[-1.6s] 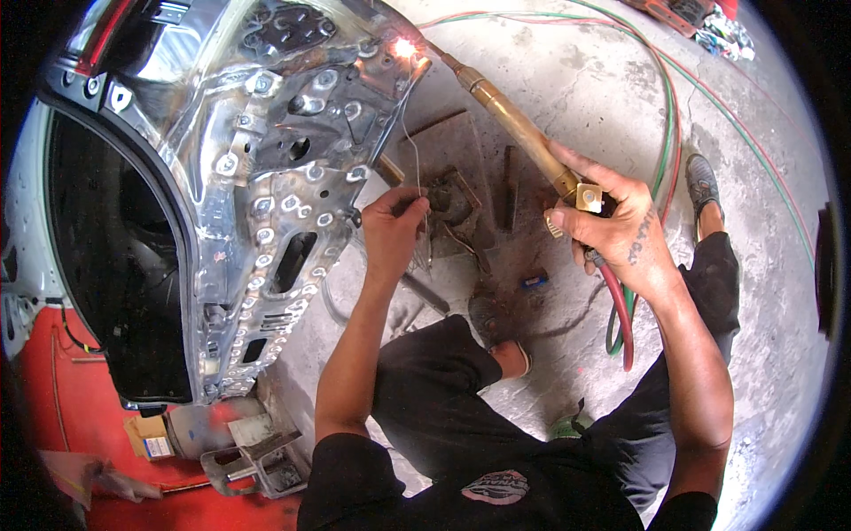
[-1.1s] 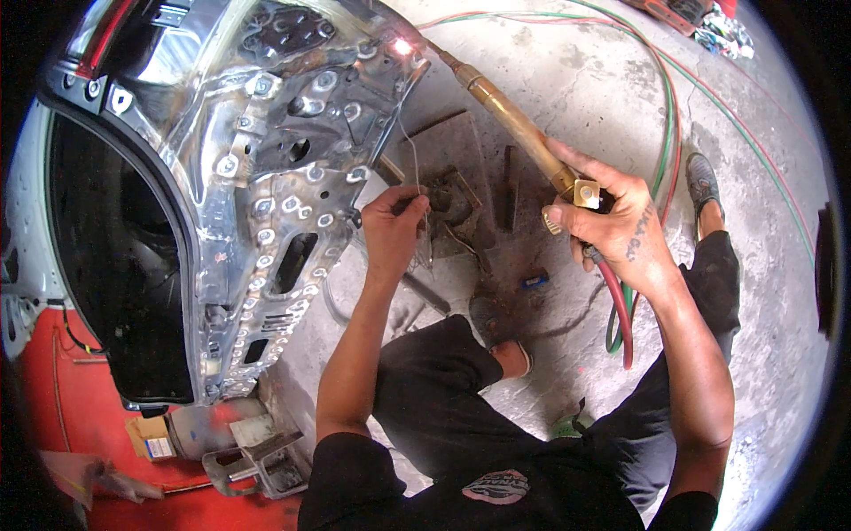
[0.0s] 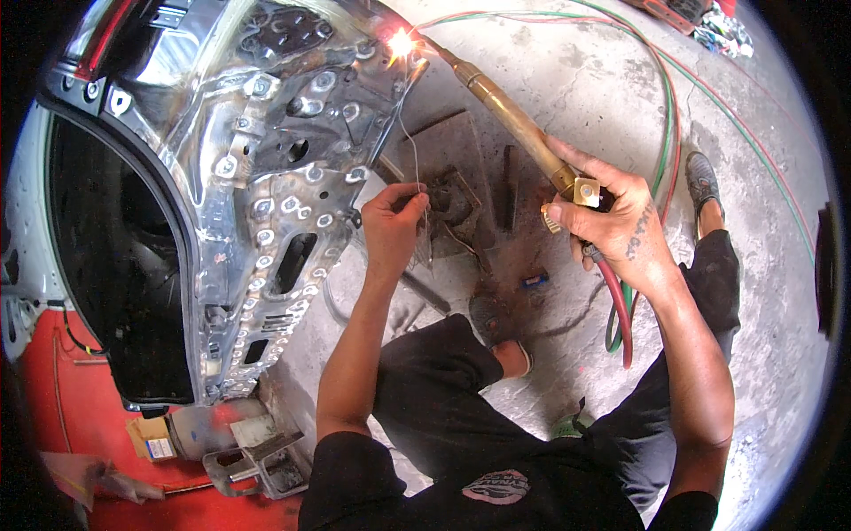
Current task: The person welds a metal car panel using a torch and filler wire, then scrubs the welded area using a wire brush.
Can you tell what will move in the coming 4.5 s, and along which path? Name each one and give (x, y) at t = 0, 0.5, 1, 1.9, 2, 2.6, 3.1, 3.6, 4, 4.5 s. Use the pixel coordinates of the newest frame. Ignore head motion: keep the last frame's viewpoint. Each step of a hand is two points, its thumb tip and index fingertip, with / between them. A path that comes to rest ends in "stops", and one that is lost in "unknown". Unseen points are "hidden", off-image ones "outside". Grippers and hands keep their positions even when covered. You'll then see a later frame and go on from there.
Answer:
brass gas welding torch: (520, 129) (521, 129) (563, 157) (649, 150) (638, 153) (647, 130) (661, 122) (634, 131) (654, 151) (693, 192)
thin metal filler wire: (418, 173) (417, 174) (521, 237) (566, 247) stops
wooden-handled wire brush: (509, 186) (509, 186) (509, 186) (509, 186) (509, 188) (400, 127) (410, 70) (391, 133) (472, 153) (525, 215)
left hand: (421, 195)/(423, 190) (423, 197)/(423, 190) (512, 250)/(511, 249) (505, 178)/(510, 171) (487, 185)/(492, 177) (409, 155)/(399, 163) (404, 102)/(390, 119) (396, 169)/(386, 185) (468, 170)/(454, 173) (518, 244)/(519, 235)
right hand: (553, 215)/(547, 150) (554, 216)/(548, 151) (567, 177)/(562, 136) (668, 198)/(678, 164) (660, 196)/(664, 160) (675, 208)/(668, 161) (688, 193)/(679, 144) (664, 201)/(657, 153) (670, 200)/(663, 153) (697, 188)/(694, 148)

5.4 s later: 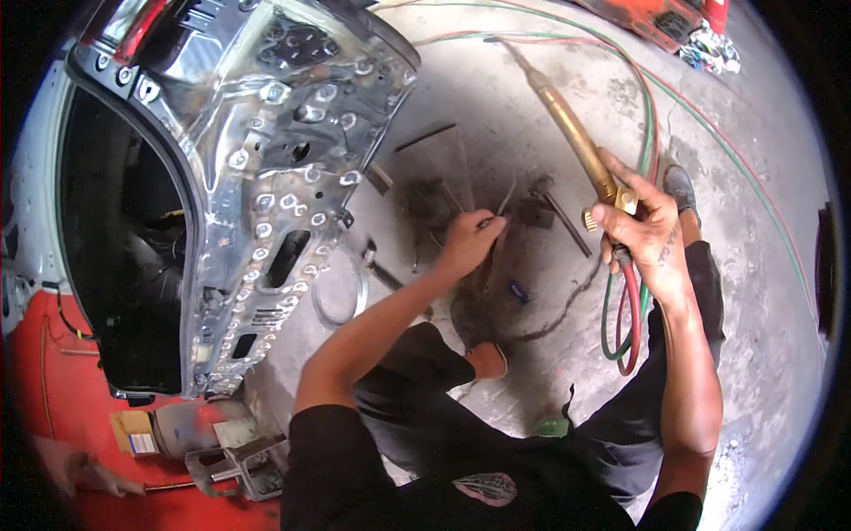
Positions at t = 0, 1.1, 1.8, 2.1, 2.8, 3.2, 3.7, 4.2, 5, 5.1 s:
brass gas welding torch: (574, 135) (484, 132) stops
thin metal filler wire: (500, 214) (396, 167) (399, 154) stops
left hand: (502, 219)/(494, 227) (399, 185)/(397, 176) (404, 171)/(405, 163) (408, 171)/(407, 162) (408, 166)/(409, 156) stops
right hand: (594, 210)/(597, 160) (514, 195)/(514, 156) stops

